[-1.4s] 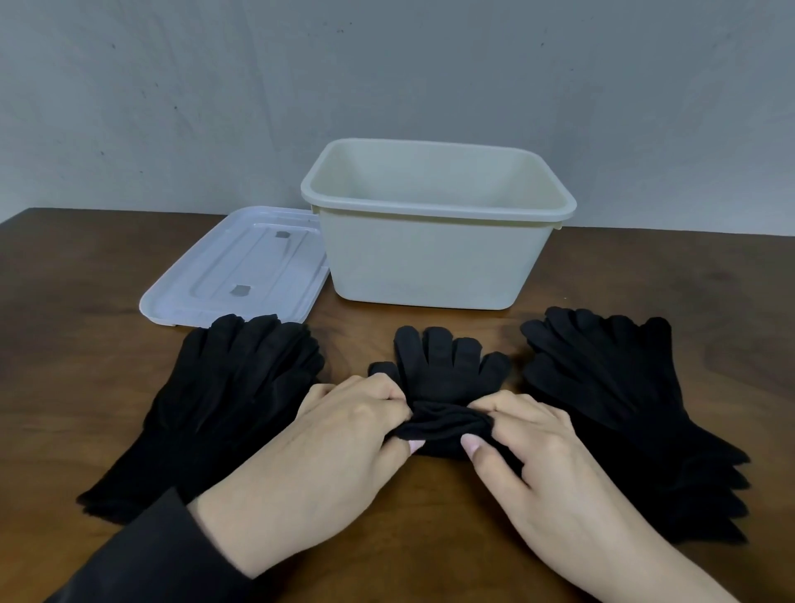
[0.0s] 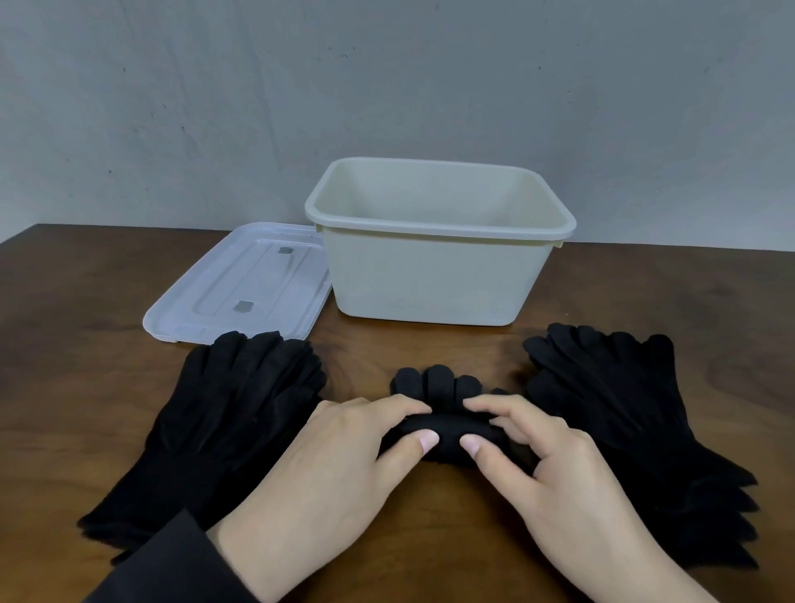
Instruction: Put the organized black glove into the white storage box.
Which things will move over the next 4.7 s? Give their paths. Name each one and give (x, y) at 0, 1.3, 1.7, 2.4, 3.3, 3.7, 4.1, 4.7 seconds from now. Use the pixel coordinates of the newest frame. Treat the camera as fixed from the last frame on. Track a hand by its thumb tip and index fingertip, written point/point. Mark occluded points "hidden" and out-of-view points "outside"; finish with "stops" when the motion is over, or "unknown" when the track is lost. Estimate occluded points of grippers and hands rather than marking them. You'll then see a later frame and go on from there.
pair of black gloves: (443, 425) (449, 437) (433, 441) (473, 132) (458, 225) (458, 225) hidden hidden
black knit glove: (630, 410) (630, 410) (630, 410) (630, 410) (630, 410) (630, 410) (630, 410) (647, 361)
left hand: (439, 432)/(447, 392) (433, 419)/(436, 385) (427, 407)/(440, 395) (361, 319)/(396, 339) (369, 317)/(399, 345) (426, 331)/(434, 395) (457, 386)/(454, 432) (459, 389)/(446, 428)
right hand: (469, 459)/(457, 400) (466, 429)/(455, 400) (457, 473)/(432, 436) (506, 140)/(494, 128) (447, 167)/(450, 187) (432, 382)/(402, 355) (667, 449)/(640, 441) (722, 328)/(694, 341)

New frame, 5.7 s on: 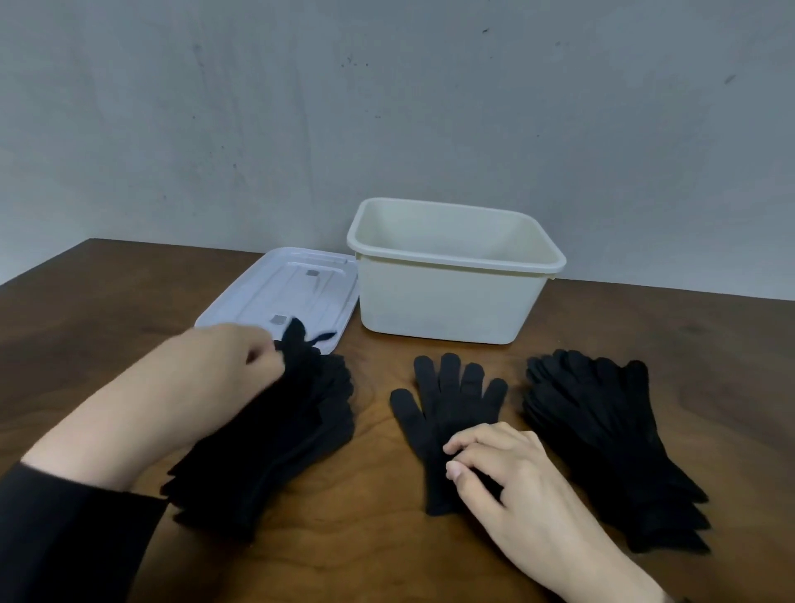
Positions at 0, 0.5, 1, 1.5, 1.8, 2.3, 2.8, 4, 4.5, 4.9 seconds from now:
black knit glove: (267, 398) (465, 398) (502, 326) (461, 432) (458, 435) (451, 435) (446, 421) (449, 412) (451, 417) (449, 431)
left hand: (274, 356)/(239, 380) (438, 352)/(442, 396) (371, 322)/(394, 359) (417, 446)/(440, 392) (427, 447)/(436, 379) (425, 429)/(452, 416) (432, 506)/(453, 434) (421, 449)/(444, 417) (445, 426)/(455, 408) (429, 418)/(438, 387)
right hand: (452, 462)/(443, 476) (479, 424)/(469, 375) (527, 263)/(515, 276) (467, 509)/(443, 471) (471, 509)/(442, 474) (502, 487)/(465, 465) (466, 469)/(452, 466) (466, 461)/(449, 421) (470, 436)/(461, 418) (473, 433)/(476, 415)

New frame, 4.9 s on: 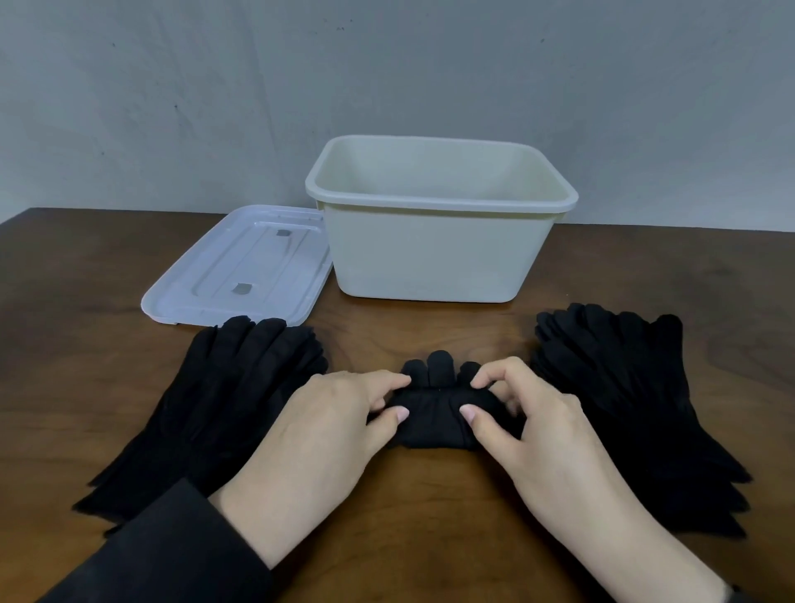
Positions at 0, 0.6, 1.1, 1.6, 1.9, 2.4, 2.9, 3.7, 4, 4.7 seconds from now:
black knit glove: (439, 410) (441, 412) (425, 421) (458, 399) (596, 190) (423, 159) (376, 206) (362, 186) stops
black knit glove: (439, 410) (442, 412) (426, 421) (459, 401) (597, 193) (424, 160) (377, 207) (362, 186) stops
black knit glove: (634, 390) (634, 390) (634, 390) (634, 390) (634, 390) (634, 390) (634, 390) (634, 390) (634, 390) (584, 340)
left hand: (412, 398)/(423, 360) (439, 435)/(448, 401) (425, 395)/(424, 376) (455, 409)/(459, 340) (394, 311)/(418, 312) (371, 289)/(397, 321) (371, 289)/(393, 326) (441, 313)/(446, 374) (471, 351)/(462, 400) (423, 354)/(382, 390)
right hand: (466, 412)/(470, 392) (456, 448)/(443, 403) (452, 428)/(434, 404) (494, 469)/(464, 404) (637, 218)/(607, 184) (447, 157)/(441, 146) (393, 214)/(386, 201) (474, 363)/(446, 333) (681, 491)/(644, 448) (643, 259)/(619, 292)

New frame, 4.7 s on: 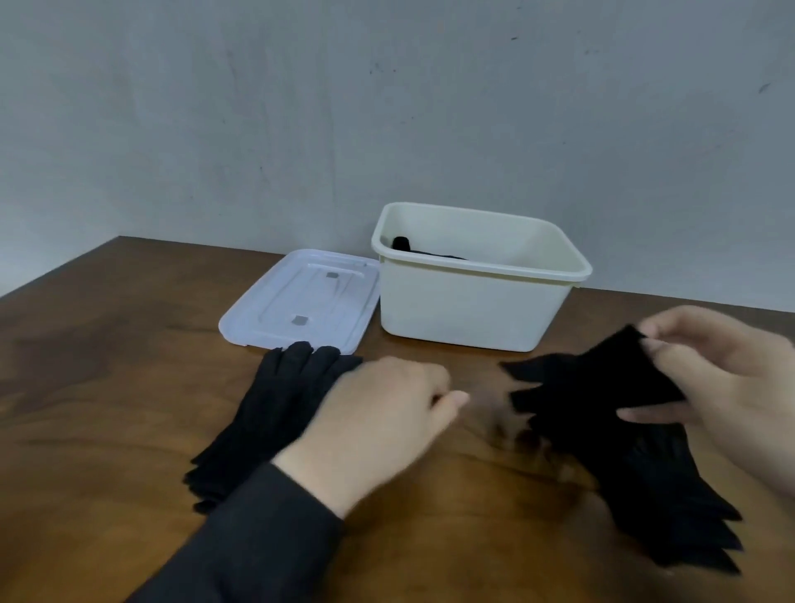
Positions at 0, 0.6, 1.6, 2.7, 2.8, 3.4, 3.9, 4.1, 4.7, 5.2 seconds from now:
black knit glove: (596, 388) (480, 431) (487, 444) (487, 444) (487, 444) (491, 442) (490, 416) (490, 412) stops
black knit glove: (273, 410) (304, 399) (344, 336) (485, 432) (486, 438) (486, 435) (486, 419) (485, 415) stops
left hand: (470, 384)/(434, 412) (316, 445)/(290, 442) (345, 292)/(349, 316) (429, 381)/(439, 381) (440, 415)/(456, 398) (463, 484)/(494, 448) (476, 444)/(469, 456) (472, 428)/(454, 450) (455, 442)/(469, 440) (476, 439)/(484, 408)
right hand: (638, 326)/(624, 347) (468, 498)/(473, 511) (471, 486)/(484, 401) (520, 477)/(505, 464) (513, 512)/(504, 504) (515, 521)/(486, 467) (503, 459)/(504, 478) (503, 438)/(530, 476) (507, 443)/(482, 435) (496, 452)/(483, 421)

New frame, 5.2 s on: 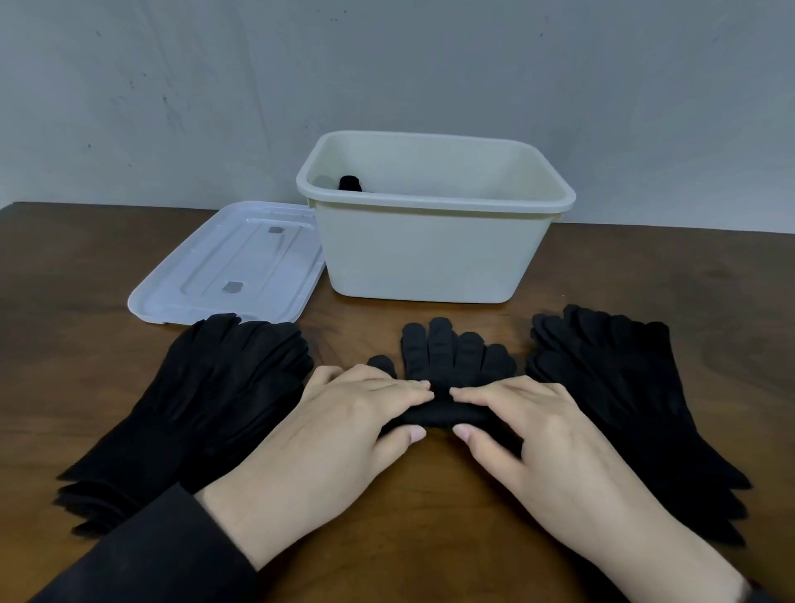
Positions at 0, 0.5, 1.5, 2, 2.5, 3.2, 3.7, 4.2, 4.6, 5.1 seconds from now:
black knit glove: (447, 379) (438, 395) (443, 410) (421, 414) (462, 360) (452, 197) (460, 195) stops
black knit glove: (447, 379) (438, 395) (443, 410) (421, 414) (462, 361) (452, 197) (460, 195) stops
black knit glove: (627, 393) (627, 393) (627, 393) (627, 393) (627, 393) (627, 393) (627, 393) (627, 393) (627, 393) (620, 364)
left hand: (434, 419)/(447, 377) (417, 393)/(421, 351) (433, 418)/(444, 385) (422, 387)/(427, 361) (418, 371)/(420, 308) (373, 322)/(386, 317) (372, 319)/(388, 327) (403, 345)/(402, 394) (418, 363)/(415, 402) (420, 389)/(405, 406)
right hand: (458, 433)/(445, 394) (462, 401)/(465, 371) (462, 432)/(453, 394) (433, 463)/(428, 399) (526, 385)/(477, 336) (488, 185)/(474, 180) (456, 91)/(450, 117) (419, 381)/(387, 362) (700, 506)/(668, 474) (725, 296)/(674, 308)

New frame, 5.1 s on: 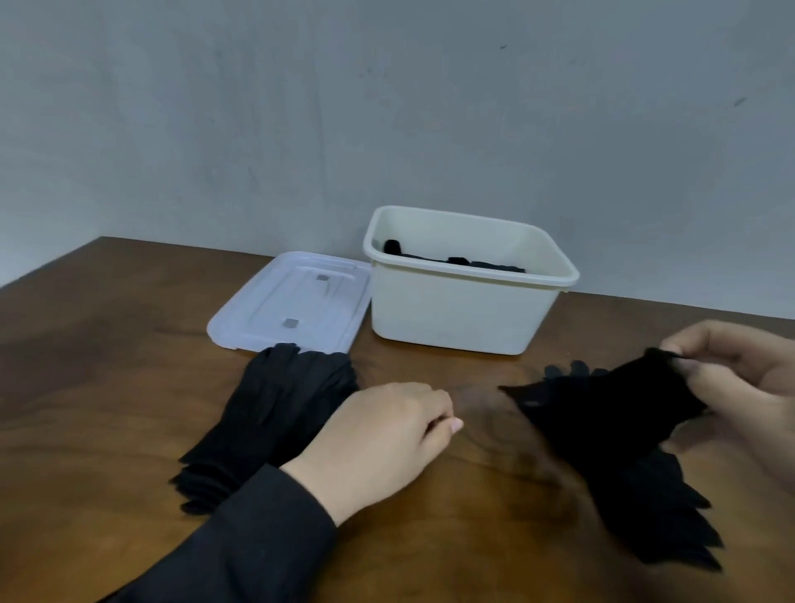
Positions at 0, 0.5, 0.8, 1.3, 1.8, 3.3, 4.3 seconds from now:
black knit glove: (615, 408) (473, 382) (471, 428) (481, 456) (481, 456) (479, 417) (473, 410)
black knit glove: (267, 410) (267, 410) (285, 407) (436, 384) (509, 363) (471, 414) (467, 411)
left hand: (465, 411)/(448, 428) (300, 449)/(271, 436) (284, 419)/(272, 436) (426, 341)/(434, 366) (418, 346)/(409, 386) (467, 491)/(480, 440) (460, 426)/(434, 439)
right hand: (678, 354)/(650, 362) (483, 431)/(480, 432) (460, 475)/(463, 492) (425, 481)/(462, 355) (526, 307)/(516, 317) (479, 475)/(469, 437) (478, 440)/(499, 460)

